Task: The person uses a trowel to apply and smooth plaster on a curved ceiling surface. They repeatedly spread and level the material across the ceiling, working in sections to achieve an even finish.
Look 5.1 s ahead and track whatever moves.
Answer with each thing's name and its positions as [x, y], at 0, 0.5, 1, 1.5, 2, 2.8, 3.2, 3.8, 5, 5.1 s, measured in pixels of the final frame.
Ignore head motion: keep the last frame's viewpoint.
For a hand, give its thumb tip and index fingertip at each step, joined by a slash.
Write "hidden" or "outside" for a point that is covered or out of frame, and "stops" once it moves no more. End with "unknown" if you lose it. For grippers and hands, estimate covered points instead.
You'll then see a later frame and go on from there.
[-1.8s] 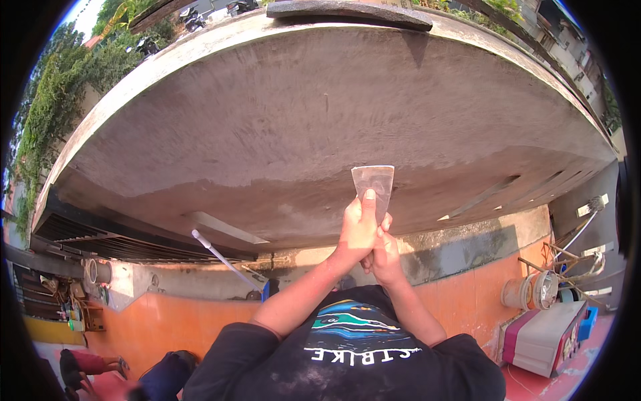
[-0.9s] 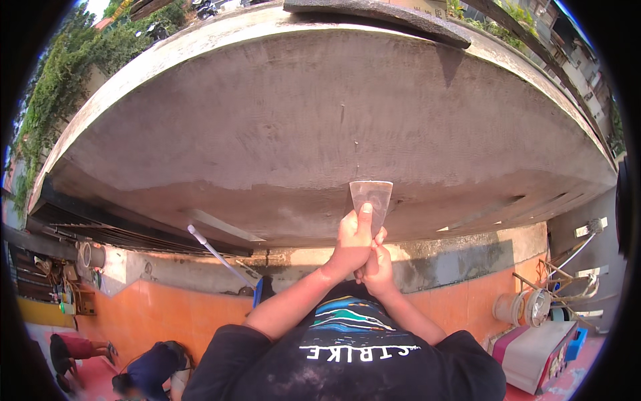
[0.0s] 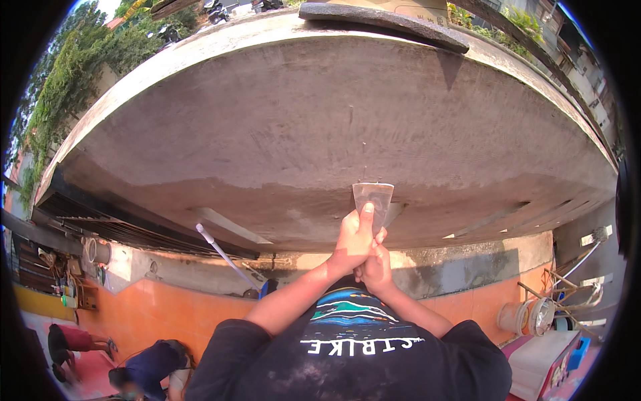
metal putty knife with wooden handle: [373, 206] [393, 193] [378, 220] [370, 210] [369, 192] [302, 219] [290, 205] [297, 213] [267, 212] [240, 156]
left hand: [370, 202]/[380, 222] [386, 192]/[404, 214] [373, 224]/[387, 238] [367, 216]/[378, 233] [364, 200]/[378, 221] [294, 222]/[312, 243] [281, 201]/[303, 227] [289, 218]/[306, 240] [257, 209]/[277, 230] [223, 182]/[257, 198]
right hand: [364, 244]/[359, 251] [396, 229]/[395, 234] [377, 267]/[362, 273] [365, 253]/[355, 259] [356, 247]/[354, 254] [296, 257]/[292, 268] [283, 237]/[279, 248] [291, 250]/[287, 261] [264, 242]/[267, 249] [253, 215]/[259, 227]

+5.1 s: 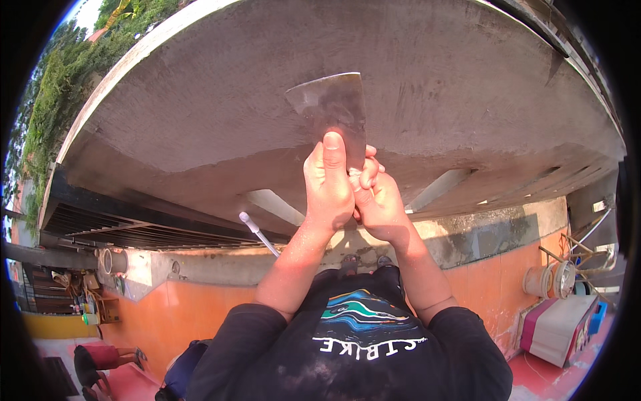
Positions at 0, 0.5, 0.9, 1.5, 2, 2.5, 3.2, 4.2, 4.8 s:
metal putty knife with wooden handle: [335, 119] [352, 185] [351, 186] [358, 182] [299, 166] [357, 189] [358, 187] [379, 198] [363, 188]
left hand: [329, 150]/[364, 168] [345, 193]/[362, 209] [347, 191]/[365, 208] [354, 190]/[374, 206] [292, 178]/[330, 186] [353, 190]/[367, 212] [353, 191]/[369, 212] [368, 218]/[376, 209] [360, 203]/[369, 205]
right hand: [353, 189]/[356, 203] [352, 224]/[344, 240] [353, 226]/[347, 242] [362, 224]/[359, 242] [318, 216]/[318, 233] [352, 223]/[346, 234] [359, 229]/[349, 235] [384, 237]/[368, 249] [366, 225]/[359, 228]

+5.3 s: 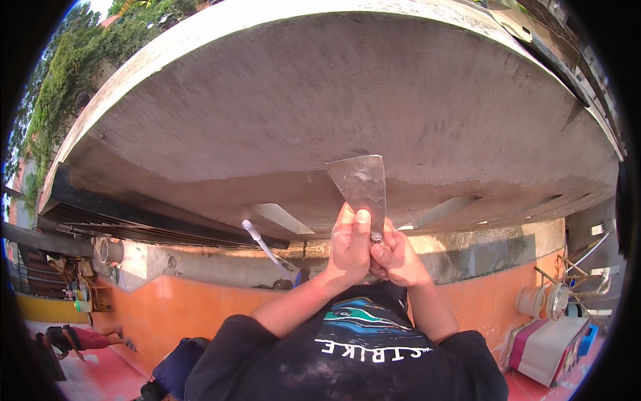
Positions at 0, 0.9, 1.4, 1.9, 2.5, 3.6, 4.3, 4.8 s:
metal putty knife with wooden handle: [364, 193] [369, 208] [368, 206] [367, 207] [366, 209] [353, 191] [354, 201] [363, 207]
left hand: [365, 210]/[374, 213] [369, 223]/[378, 237] [366, 220]/[375, 237] [366, 220]/[377, 238] [364, 218]/[373, 233] [345, 200]/[356, 214] [348, 205]/[358, 219] [355, 220]/[367, 228]
right hand: [372, 238]/[368, 238] [375, 245]/[372, 254] [370, 244]/[367, 254] [370, 243]/[367, 252] [364, 244]/[361, 251] [349, 226]/[341, 238] [351, 236]/[339, 245] [360, 242]/[348, 247]

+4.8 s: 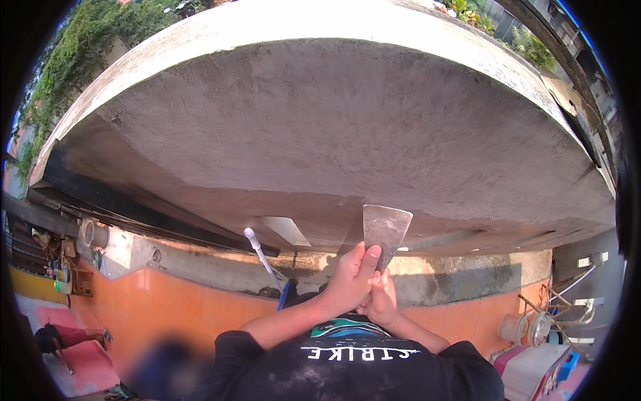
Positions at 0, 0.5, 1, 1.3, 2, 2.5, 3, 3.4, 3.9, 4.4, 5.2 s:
metal putty knife with wooden handle: [384, 234] [409, 200] [386, 231] [390, 218] [396, 218] [388, 197] [392, 230] [363, 182] [377, 292] [404, 293] [427, 282]
left hand: [377, 247]/[386, 255] [391, 222]/[392, 236] [380, 238]/[382, 252] [380, 235]/[389, 243] [386, 234]/[395, 240] [379, 221]/[387, 228] [382, 242]/[388, 254] [364, 212]/[380, 229] [360, 279]/[363, 279] [351, 316]/[359, 311] [382, 313]/[382, 305]
right hand: [377, 268]/[362, 270] [389, 253]/[370, 247] [377, 261]/[363, 267] [382, 259]/[369, 263] [387, 258]/[370, 258] [378, 246]/[364, 248] [384, 265]/[366, 273] [378, 240]/[371, 260] [385, 317]/[381, 323] [409, 320]/[404, 320] [420, 312]/[412, 315]

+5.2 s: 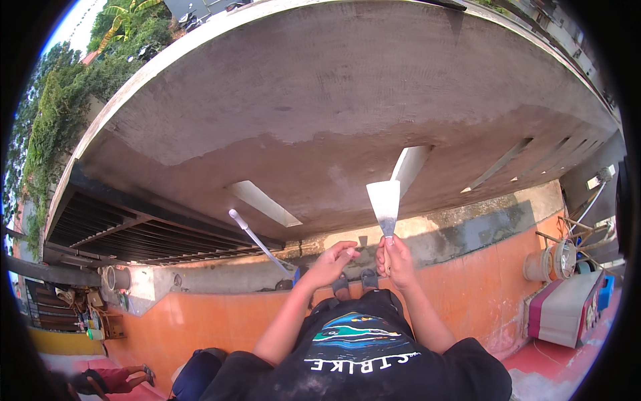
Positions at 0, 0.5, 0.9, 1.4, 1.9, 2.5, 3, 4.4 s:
metal putty knife with wooden handle: [385, 207] [344, 164] [342, 159] [344, 163] [346, 160] [349, 153] [343, 160] [348, 135]
left hand: [351, 249]/[356, 245] [339, 177]/[356, 194] [338, 166]/[352, 185] [342, 178]/[357, 195] [342, 174]/[357, 190] [340, 167]/[352, 189] [338, 173]/[353, 191] [337, 149]/[354, 171]
right hand: [387, 239]/[381, 244] [346, 196]/[334, 207] [342, 184]/[332, 193] [351, 194]/[338, 210] [351, 189]/[341, 200] [346, 188]/[330, 196] [347, 191]/[335, 208] [347, 173]/[332, 184]

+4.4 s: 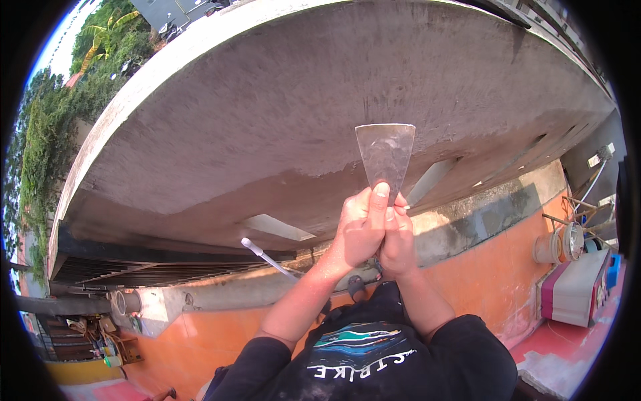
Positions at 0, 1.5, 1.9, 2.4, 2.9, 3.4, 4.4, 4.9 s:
metal putty knife with wooden handle: [386, 162] [364, 158] [375, 192] [393, 148] [373, 191] [396, 165] [377, 192] [380, 140]
left hand: [379, 184]/[395, 204] [368, 188]/[387, 206] [373, 211]/[390, 229] [383, 182]/[398, 205] [369, 208]/[383, 226] [389, 185]/[403, 209] [373, 205]/[390, 226] [374, 166]/[391, 190]
right hand: [388, 208]/[370, 219] [375, 206]/[359, 203] [380, 230]/[369, 225] [391, 207]/[372, 214] [378, 228]/[364, 239] [398, 210]/[374, 227] [383, 224]/[365, 238] [387, 189]/[364, 205]

